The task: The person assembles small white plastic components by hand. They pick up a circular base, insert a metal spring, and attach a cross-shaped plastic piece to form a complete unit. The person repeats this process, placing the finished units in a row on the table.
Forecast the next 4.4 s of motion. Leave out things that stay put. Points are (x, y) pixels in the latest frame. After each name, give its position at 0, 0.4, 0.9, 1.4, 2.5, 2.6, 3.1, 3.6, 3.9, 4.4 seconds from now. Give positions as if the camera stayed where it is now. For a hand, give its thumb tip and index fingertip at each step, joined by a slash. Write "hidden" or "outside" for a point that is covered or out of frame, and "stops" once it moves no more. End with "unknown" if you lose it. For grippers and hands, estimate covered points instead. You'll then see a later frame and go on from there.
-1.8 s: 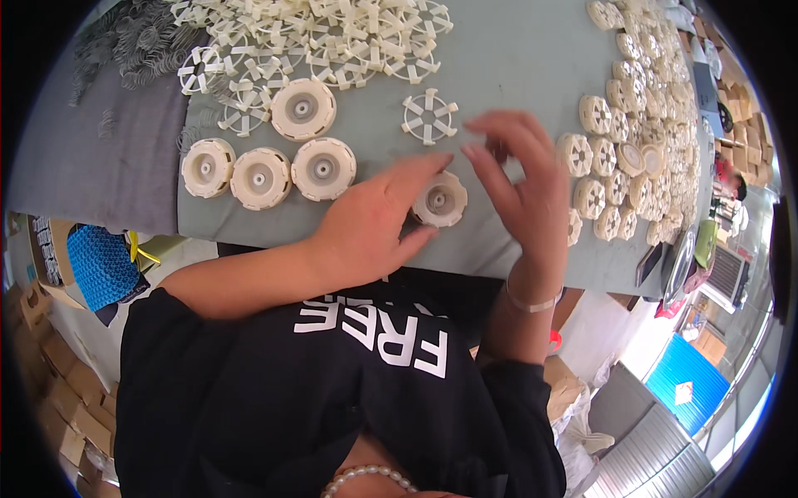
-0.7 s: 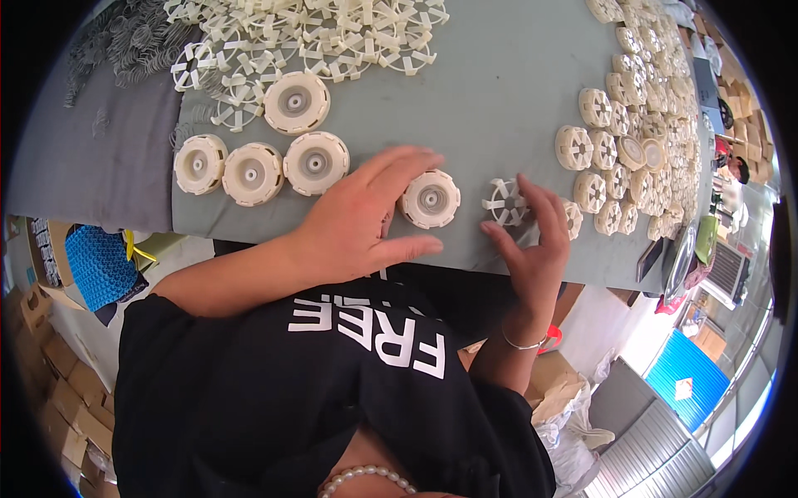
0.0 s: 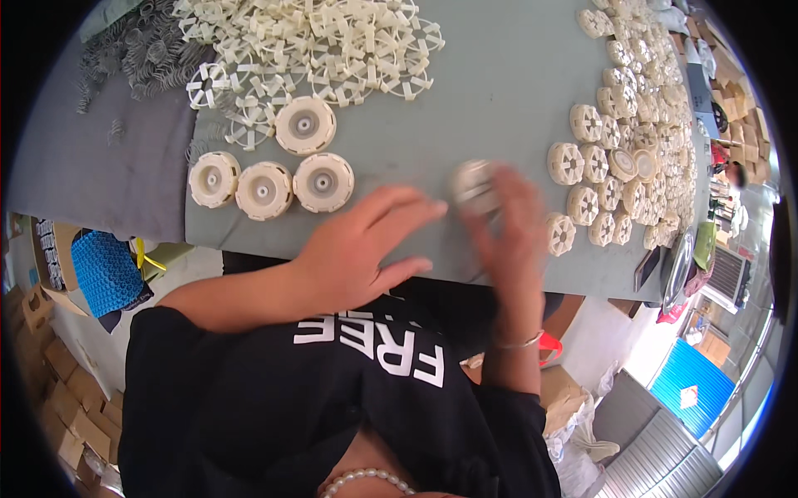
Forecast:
round white plastic base: (476, 188) (550, 98) stops
round white plastic base: (323, 183) (337, 187) (406, 215) (404, 215) (399, 214) (397, 214) (399, 211) hidden hidden hidden
round white plastic base: (305, 126) (305, 126) (305, 126) (305, 126) (305, 126) (305, 126) (305, 126) (311, 139) (389, 210) (395, 214)
white spoked plastic piece: (476, 186) (552, 97) stops
white spoked plastic piece: hidden hidden (491, 172) (537, 173) (503, 189) (430, 219) (399, 210) hidden hidden hidden
white spoked plastic piece: hidden hidden (461, 186) (499, 153) (450, 218) (450, 218) (463, 211) (474, 206) (460, 201) (489, 193)
left hand: (408, 256)/(431, 198) (337, 231)/(348, 169) (390, 249)/(421, 185) (389, 250)/(417, 179) (393, 231)/(403, 176) (392, 230)/(403, 177) (388, 226)/(410, 171) (310, 172)/(310, 111) (374, 241)/(397, 185) (394, 256)/(402, 183)
right hand: (470, 214)/(497, 168) (411, 87)/(422, 70) (482, 199)/(507, 160) (525, 195)/(550, 155) (484, 219)/(521, 170) (441, 249)/(461, 191) (409, 238)/(412, 184) (465, 230)/(488, 187) (481, 220)/(477, 203) (477, 216)/(498, 169)

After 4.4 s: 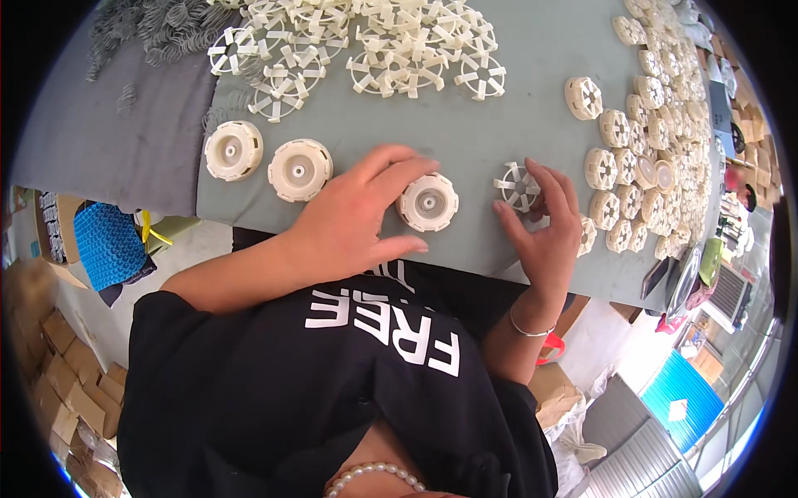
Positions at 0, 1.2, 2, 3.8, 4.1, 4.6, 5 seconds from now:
round white plastic base: (301, 169) (301, 169) (441, 162) (478, 171) stops
round white plastic base: (233, 151) (233, 151) (324, 158) (414, 188) stops
white spoked plastic piece: (517, 187) (433, 206) hidden hidden hidden hidden hidden
bunch of metal springs: hidden hidden hidden (381, 264) (397, 203) (423, 109) (422, 129)
metal coil spring: hidden hidden hidden (431, 231) (497, 156) (556, 88) (537, 110)
left hand: (418, 244)/(433, 169) (420, 233)/(424, 178) (324, 162)/(322, 119) (419, 222)/(406, 247) (416, 198)/(413, 208) (433, 113)/(457, 110) (463, 132)/(477, 106)
right hand: (503, 210)/(529, 164) (421, 234)/(482, 161) (420, 180)/(453, 128) (427, 255)/(441, 250) (461, 198)/(470, 194) (568, 102)/(569, 79) (526, 127)/(539, 97)

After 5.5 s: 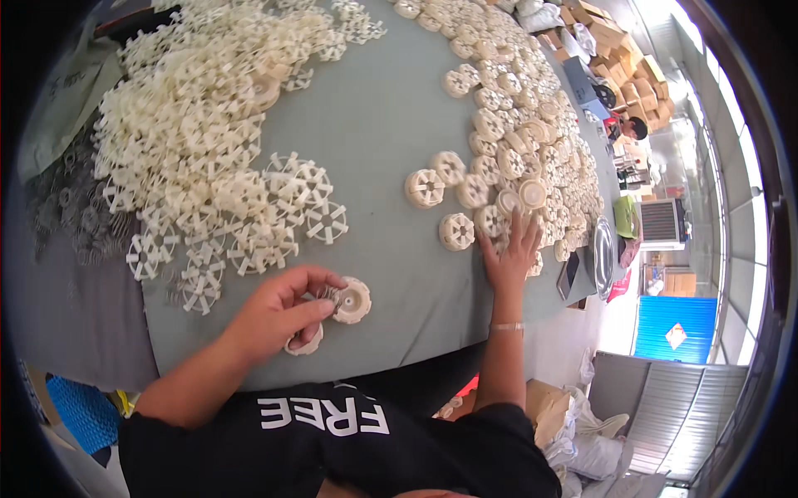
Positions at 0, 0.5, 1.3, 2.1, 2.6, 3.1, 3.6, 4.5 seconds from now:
bunch of metal springs: (327, 296) (326, 302) (328, 311) (320, 306) (321, 304) (320, 294) (337, 292) (338, 277)
clump of white spoked pieces: hidden hidden hidden (359, 38) (344, 81) hidden hidden hidden
left hand: (328, 307)/(341, 287) (324, 317)/(338, 292) (331, 330)/(345, 302) (315, 323)/(333, 290) (319, 322)/(339, 292) (326, 313)/(343, 288) (333, 303)/(355, 279) (336, 284)/(360, 273)
right hand: (479, 238)/(517, 210) (527, 142)/(545, 122) (454, 124)/(457, 101) outside (342, 30)/(336, 21) (186, 32)/(170, 34) (256, 21)/(274, 4) (305, 63)/(310, 50)

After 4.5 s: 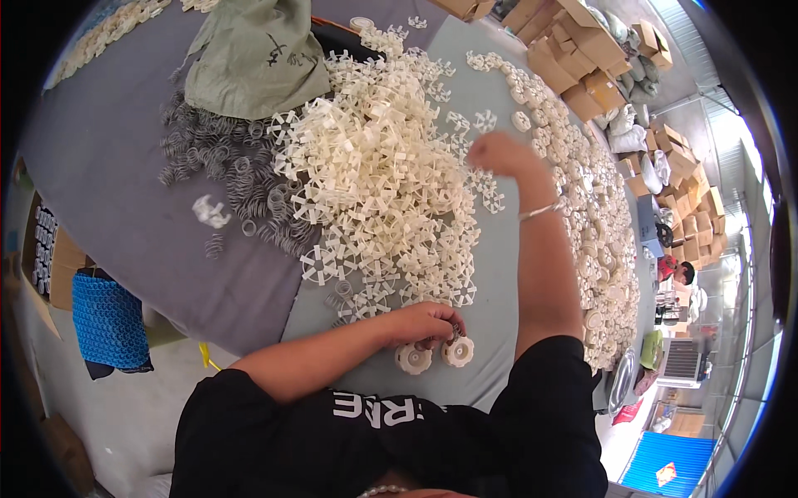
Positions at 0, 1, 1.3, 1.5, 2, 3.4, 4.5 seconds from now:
bunch of metal springs: (449, 334) (442, 320) (439, 315) (438, 312) hidden hidden hidden
round white plastic base: hidden (499, 268) (494, 326) (509, 324) (473, 324) stops
round white plastic base: hidden hidden hidden hidden (494, 294) (517, 325) (475, 371)
left hand: (448, 339)/(463, 336) (451, 326)/(464, 312) (446, 320)/(461, 304) (444, 328)/(456, 317) (442, 332)/(441, 322) (435, 247)/(442, 232) (400, 382)/(407, 358)
right hand: (471, 167)/(473, 154) (489, 286)/(510, 244) (501, 326)/(519, 301) (516, 322)/(537, 303) (471, 243)/(477, 210) (533, 312)/(519, 310) (464, 380)/(488, 357)

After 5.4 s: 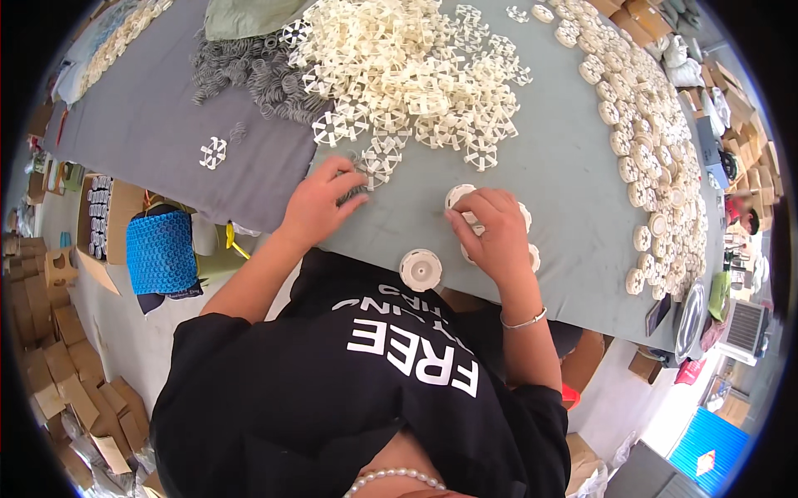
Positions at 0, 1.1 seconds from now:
left hand: (364, 201)/(363, 182) (324, 165)/(318, 148)
right hand: (450, 220)/(460, 214) (474, 219)/(486, 196)

